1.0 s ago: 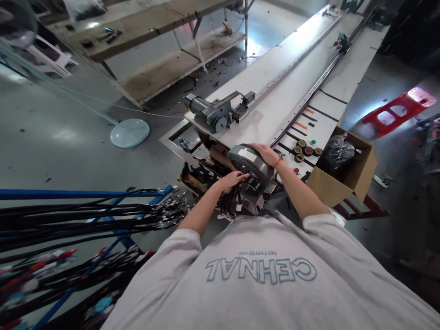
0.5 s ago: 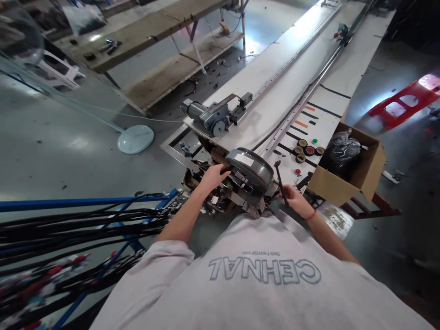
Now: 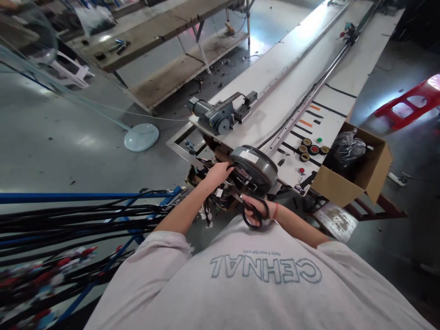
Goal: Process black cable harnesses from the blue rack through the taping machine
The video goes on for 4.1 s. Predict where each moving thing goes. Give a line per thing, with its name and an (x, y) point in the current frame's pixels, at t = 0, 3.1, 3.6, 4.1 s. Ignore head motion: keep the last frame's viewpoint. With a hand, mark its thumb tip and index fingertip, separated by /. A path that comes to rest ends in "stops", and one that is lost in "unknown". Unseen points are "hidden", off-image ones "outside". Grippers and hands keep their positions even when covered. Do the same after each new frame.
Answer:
black-handled scissors: (251, 209) (291, 173) (291, 173) hidden
black cable harness: (280, 129) (238, 194) (226, 202) outside
left hand: (232, 168)/(231, 170) (239, 185)/(239, 200) (217, 206)/(229, 216) outside

